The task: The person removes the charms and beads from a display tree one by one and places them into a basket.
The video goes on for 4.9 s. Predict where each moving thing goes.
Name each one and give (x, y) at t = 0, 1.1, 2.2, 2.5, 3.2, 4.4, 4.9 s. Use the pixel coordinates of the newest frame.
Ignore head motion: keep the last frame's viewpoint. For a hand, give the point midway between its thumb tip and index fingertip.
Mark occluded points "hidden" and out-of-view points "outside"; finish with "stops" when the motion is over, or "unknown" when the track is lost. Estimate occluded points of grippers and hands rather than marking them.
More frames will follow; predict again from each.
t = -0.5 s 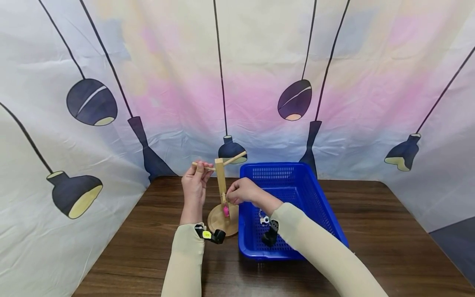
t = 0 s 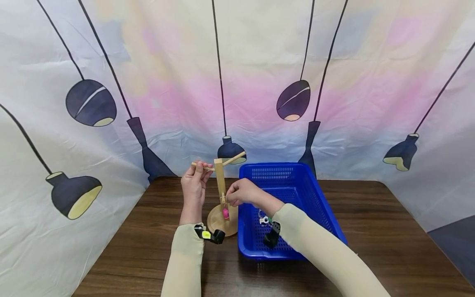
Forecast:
pink charm keychain: (226, 211) (226, 215) (236, 206) (249, 202) (257, 209) (267, 208) (268, 208)
right hand: (221, 200) (221, 203) (232, 194) (244, 190) (253, 200) (266, 201) (269, 202)

